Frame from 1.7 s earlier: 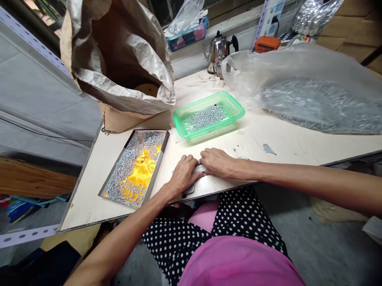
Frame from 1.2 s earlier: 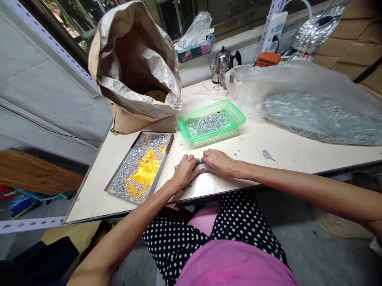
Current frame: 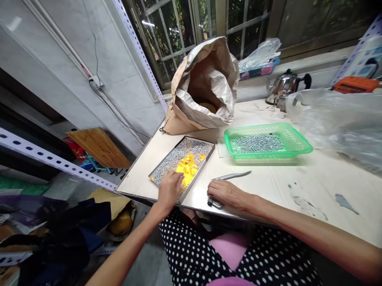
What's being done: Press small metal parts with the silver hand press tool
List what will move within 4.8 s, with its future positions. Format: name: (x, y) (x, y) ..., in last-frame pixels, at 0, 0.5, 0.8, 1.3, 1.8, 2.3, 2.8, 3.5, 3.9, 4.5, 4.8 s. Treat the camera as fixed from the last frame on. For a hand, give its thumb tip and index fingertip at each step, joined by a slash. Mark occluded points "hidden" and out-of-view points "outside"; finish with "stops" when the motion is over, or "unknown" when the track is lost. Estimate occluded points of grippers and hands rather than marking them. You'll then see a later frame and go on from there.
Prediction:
silver hand press tool: (222, 188) (224, 193) (222, 192) (226, 192) (227, 192) (227, 193) (226, 192) (239, 186) (242, 184) (225, 187) (224, 188)
left hand: (184, 178)/(185, 177) (194, 175)/(194, 179) (193, 174)/(193, 178) (219, 194)/(213, 195) (222, 200)/(217, 203) (226, 203)/(217, 206) (223, 202)/(216, 207) (242, 197)/(241, 178) (245, 188)/(240, 186) (259, 214)/(259, 196) (268, 223)/(264, 207)
right hand: (211, 194)/(210, 197) (250, 140)/(248, 134) (233, 197)/(233, 197) (242, 196)/(241, 200) (239, 194)/(239, 197) (241, 203)/(231, 174) (239, 198)/(235, 178) (252, 200)/(246, 181) (247, 186)/(248, 185) (250, 180)/(246, 177) (247, 171)/(248, 172)

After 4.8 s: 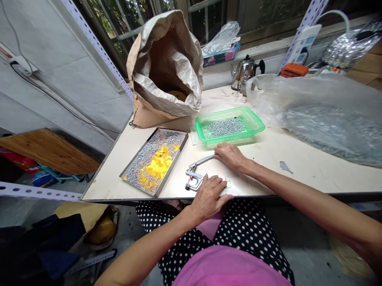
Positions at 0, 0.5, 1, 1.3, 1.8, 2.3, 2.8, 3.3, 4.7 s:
left hand: (232, 197)/(229, 184) (200, 206)/(205, 201) (165, 160)/(167, 164) (164, 159)/(167, 162) (193, 179)/(186, 182) (195, 183)/(187, 185) (195, 190)/(188, 191) stops
right hand: (216, 155)/(217, 156) (183, 186)/(186, 187) (208, 130)/(209, 130) (206, 180)/(206, 181) (210, 179)/(207, 181) (210, 179)/(206, 181) (210, 188)/(205, 160) (211, 186)/(204, 164) (213, 163)/(212, 165)

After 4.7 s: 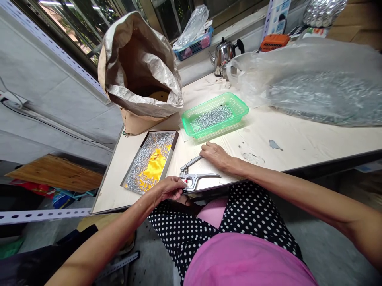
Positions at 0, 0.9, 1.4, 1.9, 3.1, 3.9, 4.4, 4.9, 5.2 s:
silver hand press tool: (194, 175) (194, 175) (202, 171) (199, 168) (187, 177) (186, 176) (189, 177) (191, 176) (192, 175)
small metal pin: hidden hidden hidden hidden hidden hidden hidden (180, 172) (187, 181)
left hand: (191, 187)/(183, 187) (188, 180)/(185, 176) (205, 179)/(203, 161) (202, 172)/(198, 167) (231, 196)/(222, 175) (163, 161)/(165, 165) (157, 166)/(159, 169) (179, 174)/(180, 176) (187, 180)/(185, 186)
right hand: (203, 156)/(204, 158) (204, 177)/(205, 167) (211, 177)/(211, 164) (206, 168)/(207, 163) (179, 188)/(181, 189) (195, 179)/(192, 178) (203, 177)/(198, 177) (205, 175)/(207, 177) (204, 176)/(207, 176)

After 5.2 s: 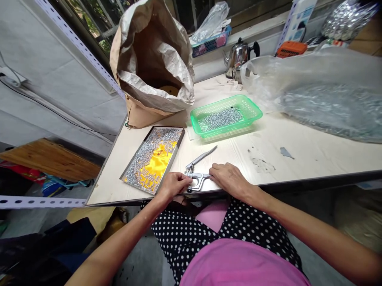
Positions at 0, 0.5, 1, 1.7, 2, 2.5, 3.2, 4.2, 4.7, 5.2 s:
silver hand press tool: (199, 175) (200, 174) (199, 174) (199, 175) (199, 174) (205, 171) (212, 168) (197, 173) (205, 172) (197, 174)
left hand: (193, 179)/(189, 185) (196, 181)/(185, 189) (197, 183)/(188, 187) (197, 184)/(189, 188) (198, 183)/(189, 188) (208, 180)/(205, 165) (215, 171)/(209, 170) (234, 196)/(228, 177) (207, 175)/(208, 167) (167, 154)/(168, 158)
right hand: (211, 177)/(213, 177) (213, 175)/(213, 177) (212, 175)/(213, 177) (216, 180)/(204, 155) (216, 179)/(203, 157) (215, 176)/(203, 157) (218, 169)/(219, 169) (193, 180)/(194, 180) (187, 134)/(185, 136) (208, 176)/(205, 175)

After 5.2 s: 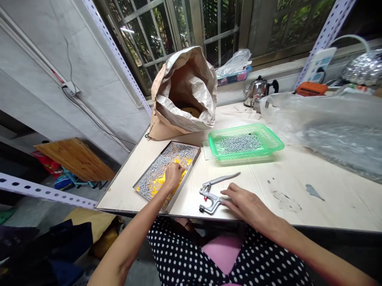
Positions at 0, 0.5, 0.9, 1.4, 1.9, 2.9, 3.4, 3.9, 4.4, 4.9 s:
silver hand press tool: (214, 197) (217, 196) (217, 198) (217, 198) (216, 197) (227, 195) (228, 190) (213, 190) (212, 197) (214, 196)
small metal pin: hidden (206, 189) (207, 203) (208, 207) (207, 207) hidden hidden hidden hidden hidden
left hand: (183, 169)/(183, 173) (204, 189)/(203, 192) (208, 203)/(204, 207) (212, 207)/(202, 212) (212, 207)/(203, 211) (229, 209)/(228, 184) (233, 195)/(225, 191) (242, 213)/(241, 198) (263, 247)/(256, 221) (177, 169)/(181, 170)
right hand: (224, 201)/(221, 199) (228, 201)/(230, 204) (229, 200)/(230, 204) (227, 203)/(227, 198) (226, 204)/(221, 181) (237, 206)/(233, 187) (233, 192)/(236, 193) (238, 185)/(238, 184) (212, 198)/(209, 197) (201, 172)/(199, 175)

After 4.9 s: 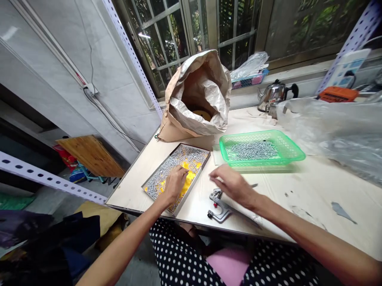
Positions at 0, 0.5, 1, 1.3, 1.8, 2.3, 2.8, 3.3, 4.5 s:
silver hand press tool: (224, 205) (224, 205) (227, 203) (228, 206) (228, 206) (227, 205) (231, 205) (241, 201) (221, 203)
small metal pin: hidden hidden (195, 173) (217, 211) (217, 214) (216, 215) hidden hidden hidden
left hand: (186, 172)/(189, 173) (189, 169)/(189, 173) (195, 176)/(195, 177) (222, 211)/(215, 212) (222, 215)/(212, 218) (222, 215)/(212, 218) (230, 214)/(227, 202) (244, 217)/(242, 192) (273, 256)/(265, 226)
right hand: (212, 177)/(209, 180) (236, 202)/(235, 203) (238, 210)/(238, 214) (242, 211)/(241, 216) (239, 210)/(237, 212) (239, 215)/(228, 184) (238, 210)/(229, 186) (247, 218)/(245, 193) (225, 198)/(222, 196)

